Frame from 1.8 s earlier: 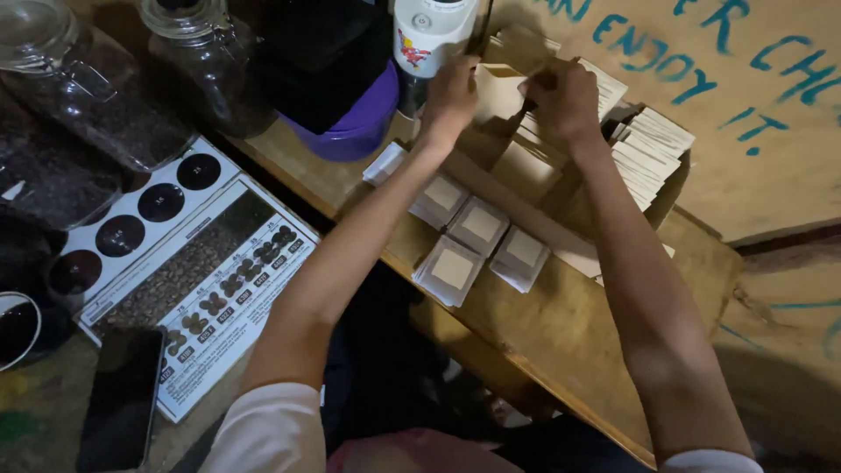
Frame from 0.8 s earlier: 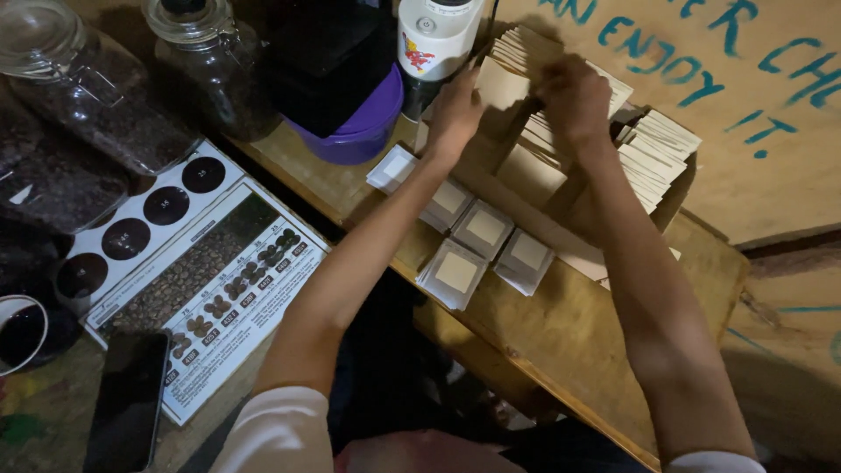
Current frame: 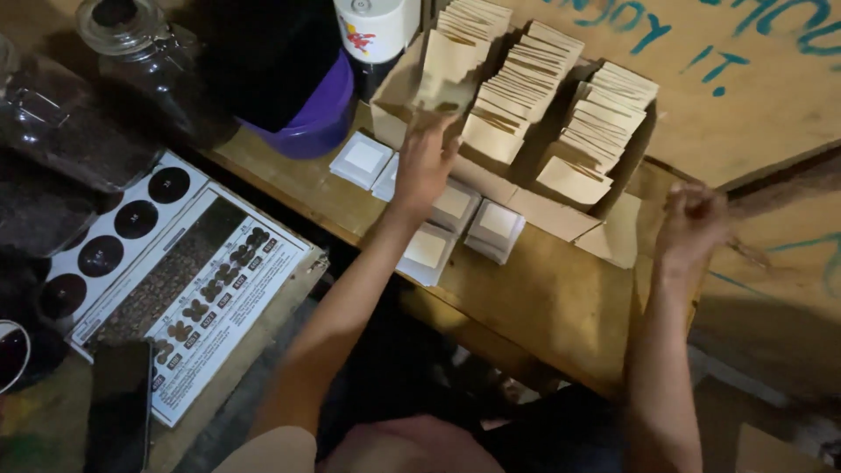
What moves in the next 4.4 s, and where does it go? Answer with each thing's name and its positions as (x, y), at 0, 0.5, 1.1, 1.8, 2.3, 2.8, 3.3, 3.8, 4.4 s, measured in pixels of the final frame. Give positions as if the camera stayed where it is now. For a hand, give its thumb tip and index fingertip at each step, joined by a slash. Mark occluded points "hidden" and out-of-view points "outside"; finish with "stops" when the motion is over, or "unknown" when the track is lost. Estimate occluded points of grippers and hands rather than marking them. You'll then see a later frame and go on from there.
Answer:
brown paper pouch: (612, 231) (634, 248) (687, 239) (617, 254) (567, 278) (550, 278) stops
left hand: (452, 145)/(456, 116) (474, 149)/(476, 131) (473, 158)/(478, 141) (553, 254)/(540, 215) (531, 277)/(514, 282) (502, 269)/(503, 266) (500, 273)/(502, 269) (504, 274)/(509, 271) (499, 272)/(501, 271)
right hand: (678, 192)/(687, 189) (636, 230)/(668, 227) (708, 220)/(707, 215) (634, 229)/(642, 232) (589, 246)/(612, 234) (573, 254)/(596, 241) (566, 255)/(584, 246) (560, 259)/(572, 251) (556, 256)/(567, 249)

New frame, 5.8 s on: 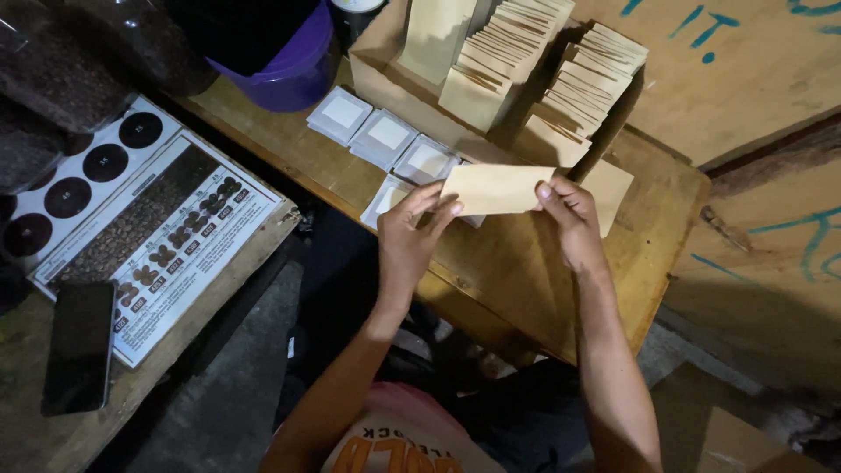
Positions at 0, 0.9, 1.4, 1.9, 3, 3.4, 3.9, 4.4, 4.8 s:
brown paper pouch: (497, 189) (463, 175) (447, 174) (407, 174) (403, 176) (397, 177) (416, 187) (425, 190) (430, 192)
white drip coffee filter bag: (472, 197) (472, 197) (472, 197) (472, 197) (480, 196) (483, 208) (476, 216) stops
left hand: (461, 203)/(450, 183) (484, 178)/(408, 145) (483, 169)/(398, 137) (429, 167)/(353, 148) (423, 165)/(350, 160) (413, 163)/(345, 165) (436, 169)/(369, 168) (454, 187)/(375, 173) (454, 190)/(377, 187)
right hand: (540, 186)/(534, 203) (487, 229)/(487, 202) (493, 217)/(488, 198) (474, 200)/(491, 203) (493, 210)/(500, 214) (500, 206)/(514, 190) (491, 204)/(509, 194) (486, 205)/(493, 198) (490, 204)/(497, 197)

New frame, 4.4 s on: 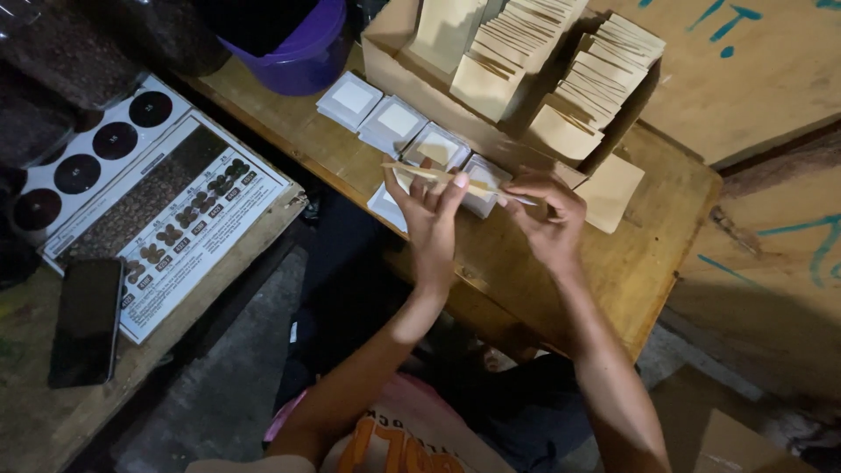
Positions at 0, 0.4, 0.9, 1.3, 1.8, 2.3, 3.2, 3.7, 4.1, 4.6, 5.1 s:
brown paper pouch: (438, 177) (441, 181) (448, 183) (460, 183) (540, 180) (506, 166) (509, 180) (494, 78) outside outside (432, 2)
left hand: (468, 174)/(387, 159) (467, 178)/(388, 173) (476, 176)/(402, 170) (466, 164)/(413, 164) (502, 187)/(474, 161) (478, 182)/(465, 170) (471, 175)/(476, 171) (449, 42)/(452, 28) outside outside outside
right hand: (498, 196)/(505, 189) (501, 194)/(510, 187) (504, 215)/(510, 172) (492, 206)/(530, 166) (545, 184)/(555, 171) (508, 199)/(512, 179) (534, 179)/(543, 184) (536, 48)/(540, 49) outside outside outside

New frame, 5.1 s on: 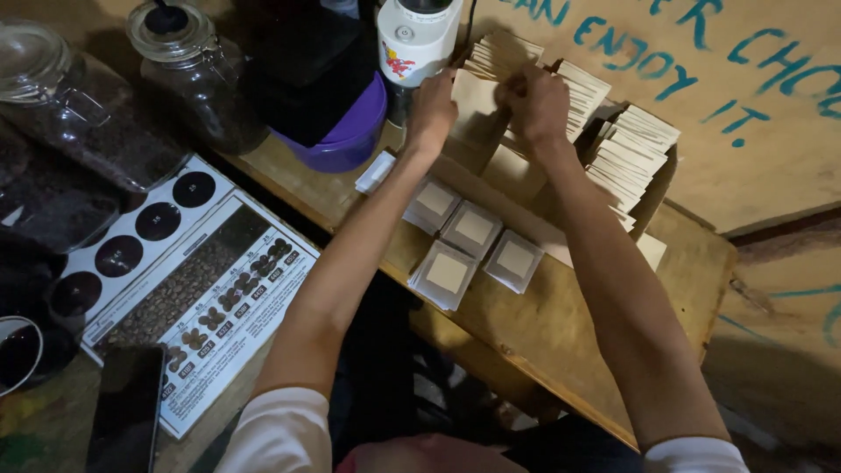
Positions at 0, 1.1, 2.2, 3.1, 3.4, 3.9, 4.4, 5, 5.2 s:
brown paper pouch: (647, 252) (647, 252) (685, 259) (560, 296) stops
left hand: (441, 105)/(455, 79) (507, 192)/(509, 151) (623, 349)/(608, 288) (550, 310)/(530, 304) (549, 313)/(530, 305) (548, 311)/(534, 307) (556, 317)/(532, 306) (552, 313)/(544, 303) (535, 304)/(532, 302)
right hand: (501, 96)/(507, 88) (693, 253)/(705, 253) (720, 264)/(727, 266) (598, 300)/(618, 275) (586, 299)/(610, 288) (583, 302)/(597, 284) (574, 296)/(586, 297) (589, 300)/(590, 296) (597, 300)/(591, 292)

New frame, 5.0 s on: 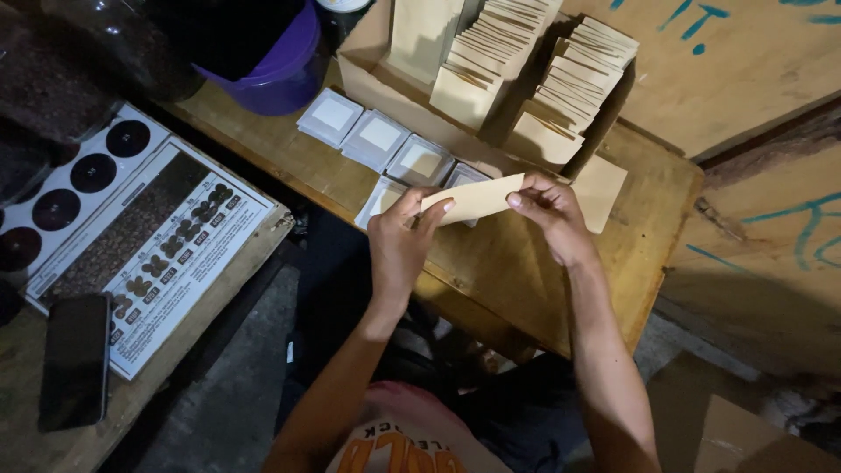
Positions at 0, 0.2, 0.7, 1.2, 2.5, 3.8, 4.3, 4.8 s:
brown paper pouch: (473, 198) (473, 192) (476, 194) (478, 188) (489, 150) (397, 169) (379, 170) (406, 177)
white drip coffee filter bag: (464, 179) (464, 179) (464, 179) (464, 179) (464, 179) (464, 179) (481, 188) (491, 186)
left hand: (454, 202)/(447, 194) (437, 195)/(436, 195) (437, 201)/(437, 192) (428, 196)/(432, 187) (460, 186)/(413, 135) (407, 158)/(348, 146) (385, 160)/(334, 164) (402, 164)/(363, 161)
right hand: (509, 199)/(510, 196) (512, 195)/(507, 188) (515, 197)/(502, 175) (518, 191)/(504, 185) (510, 200)/(510, 167) (467, 214)/(486, 216) (482, 204)/(497, 189) (501, 196)/(514, 184)

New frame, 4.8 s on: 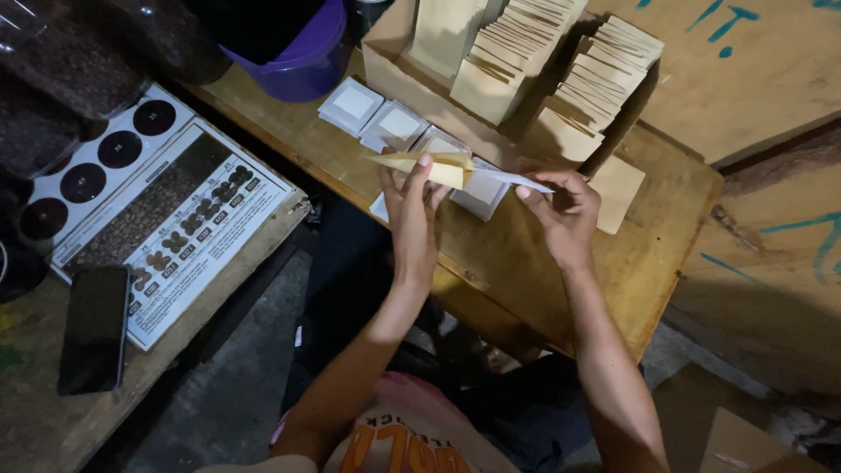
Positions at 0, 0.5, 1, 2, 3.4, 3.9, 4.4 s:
brown paper pouch: (426, 167) (430, 169) (441, 176) (454, 181) (514, 209) (494, 165) (502, 175)
left hand: (425, 152)/(384, 150) (435, 158)/(390, 150) (451, 170)/(391, 161) (467, 170)/(411, 168) (504, 199)/(496, 195) (479, 191)/(468, 171) (480, 207)/(465, 168)
right hand: (520, 190)/(534, 178) (506, 188)/(519, 178) (506, 194)/(511, 186) (503, 198)/(501, 179) (516, 188)/(523, 194) (498, 206)/(500, 184) (524, 197)/(515, 178)

